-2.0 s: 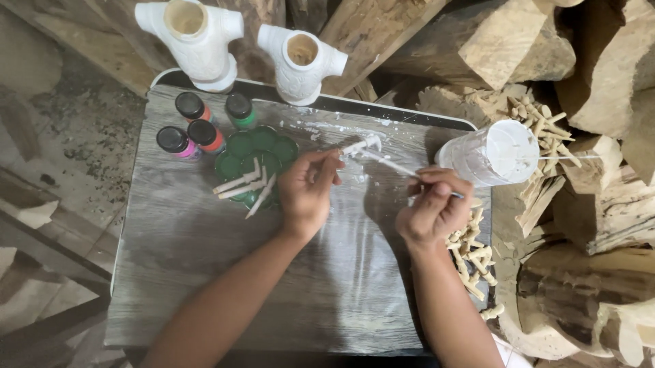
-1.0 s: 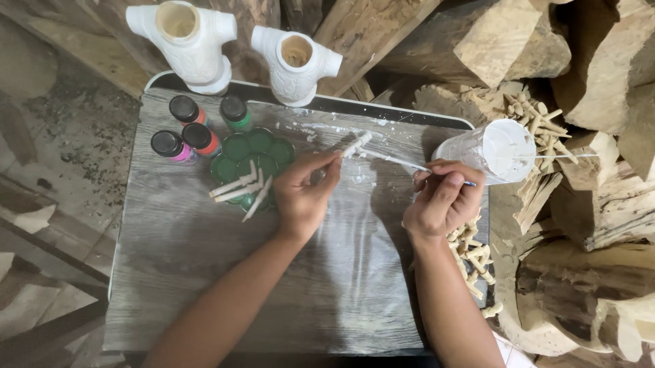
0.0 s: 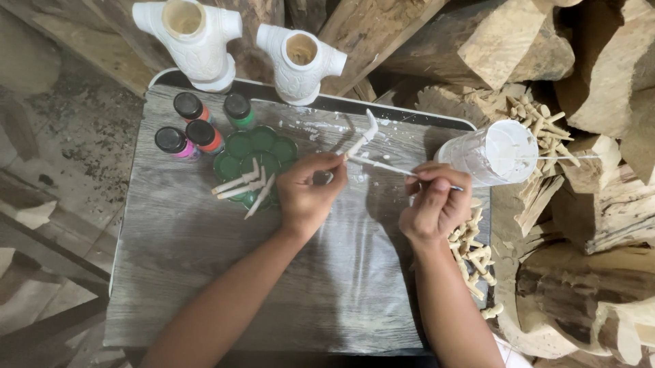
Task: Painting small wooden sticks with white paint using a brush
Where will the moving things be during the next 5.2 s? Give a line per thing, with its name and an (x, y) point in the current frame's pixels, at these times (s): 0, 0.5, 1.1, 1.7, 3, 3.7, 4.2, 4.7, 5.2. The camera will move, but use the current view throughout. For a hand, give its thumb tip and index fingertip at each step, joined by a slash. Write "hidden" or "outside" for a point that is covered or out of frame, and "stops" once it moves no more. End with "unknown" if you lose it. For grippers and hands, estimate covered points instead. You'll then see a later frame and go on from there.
thin white paintbrush: (405, 173) (416, 170) (419, 174) (416, 174) (411, 181) (409, 176) (397, 186) (393, 186) (400, 178)
right hand: (448, 180)/(426, 178) (456, 180)/(435, 175) (461, 184)/(439, 181) (452, 186)/(430, 181) (439, 196)/(422, 189) (434, 203)/(418, 191) (421, 213)/(404, 199) (414, 210)/(399, 197) (425, 199)/(408, 189)

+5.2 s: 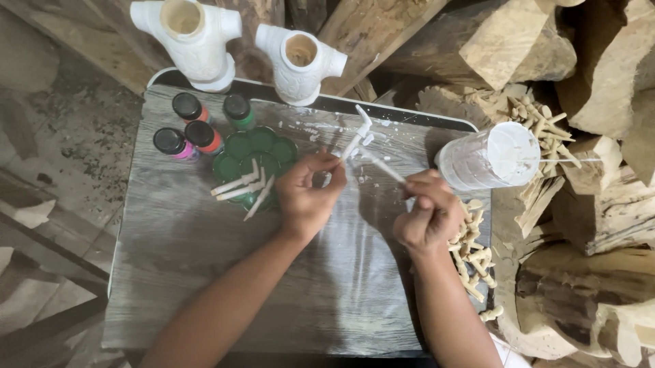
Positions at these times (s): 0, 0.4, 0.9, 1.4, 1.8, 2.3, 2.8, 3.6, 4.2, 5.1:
thin white paintbrush: (401, 180) (408, 176) (403, 180) (414, 177) (408, 178) (424, 162) (416, 167) (425, 164) (418, 172) (418, 171)
right hand: (427, 201)/(408, 191) (443, 194)/(421, 185) (439, 194)/(416, 188) (454, 193)/(429, 187) (450, 189)/(427, 187) (467, 175)/(445, 170) (456, 181)/(434, 176) (472, 177)/(449, 173) (464, 181)/(441, 180) (454, 185)/(433, 182)

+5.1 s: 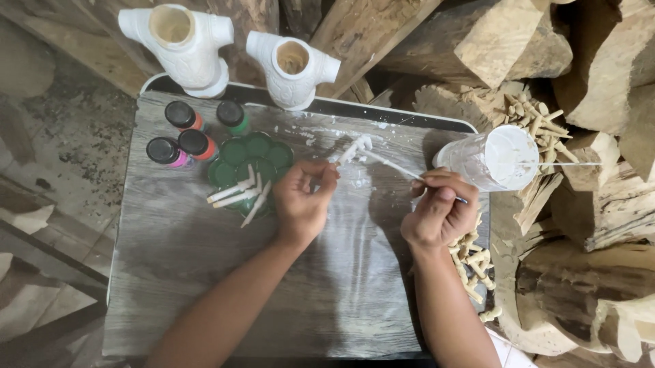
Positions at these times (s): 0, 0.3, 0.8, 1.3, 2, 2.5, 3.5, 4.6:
thin white paintbrush: (414, 176) (410, 177) (413, 177) (412, 178) (409, 180) (408, 181) (411, 184) (396, 193)
left hand: (333, 169)/(330, 169) (334, 170)/(331, 171) (342, 170)/(338, 165) (347, 173)/(341, 168) (344, 174)/(338, 170) (346, 175)/(342, 174) stops
right hand: (451, 190)/(430, 186) (442, 192)/(422, 187) (451, 187)/(430, 184) (451, 187)/(430, 186) (453, 190)/(430, 190) (451, 188)/(427, 188) (455, 195)/(431, 194) (420, 200)/(405, 199)

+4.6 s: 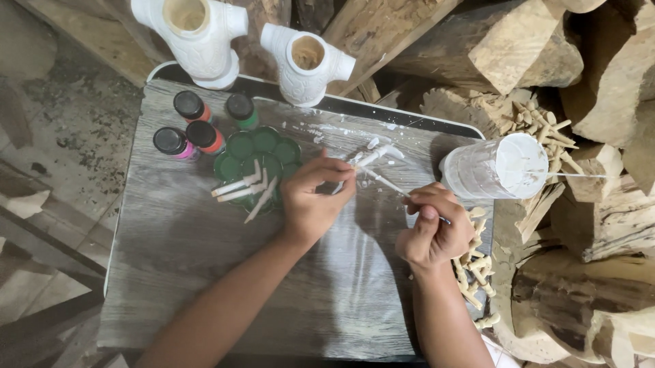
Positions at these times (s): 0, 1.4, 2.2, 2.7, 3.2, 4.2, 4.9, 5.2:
thin white paintbrush: (406, 195) (399, 199) (420, 184) (420, 184) (433, 182) (424, 189) (416, 190) (411, 195)
right hand: (431, 204)/(415, 202) (415, 211)/(398, 206) (452, 192)/(430, 192) (459, 194)/(439, 193) (478, 194)/(452, 191) (457, 209)/(434, 201) (445, 207)/(427, 200) (443, 213)/(423, 206)

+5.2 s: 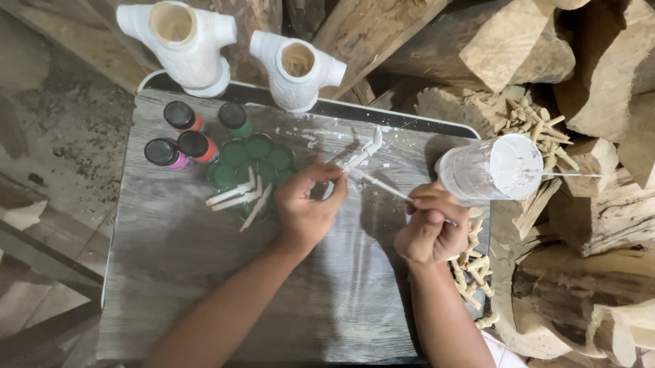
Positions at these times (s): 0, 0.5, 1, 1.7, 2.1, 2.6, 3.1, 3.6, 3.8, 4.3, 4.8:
thin white paintbrush: (406, 198) (411, 191) (413, 186) (431, 180) (424, 186) (419, 190) (415, 189) (416, 188) (424, 185) (419, 184) (413, 185)
right hand: (438, 216)/(418, 208) (441, 207)/(423, 202) (451, 198)/(430, 195) (475, 191)/(452, 187) (469, 195)/(447, 190) (458, 204)/(435, 199) (459, 199)/(435, 196) (462, 201)/(438, 196) (463, 201)/(441, 195) (459, 196)/(435, 190) (451, 195)/(430, 192)

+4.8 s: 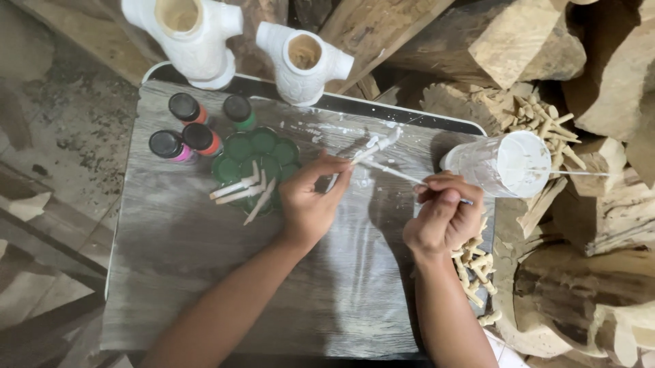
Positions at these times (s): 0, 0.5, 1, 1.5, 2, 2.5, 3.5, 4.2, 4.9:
small bent white-painted wooden stick: (372, 150) (374, 151) (369, 151) (369, 153) (380, 166) (379, 167) (259, 191) (235, 181) (231, 179)
thin white paintbrush: (418, 182) (423, 183) (422, 188) (449, 172) (459, 149) (455, 146) (451, 144) stops
left hand: (354, 169)/(350, 167) (354, 171)/(351, 170) (351, 167)/(349, 165) (352, 171)/(351, 167) (358, 181)/(359, 182) (356, 185)/(357, 182) (233, 201)/(228, 189) (205, 189)/(202, 179) (201, 183)/(198, 175)
right hand: (457, 193)/(435, 189) (463, 193)/(440, 190) (456, 204)/(433, 199) (493, 202)/(478, 187) (492, 192)/(481, 174) (488, 182)/(475, 166) (491, 178)/(474, 162) stops

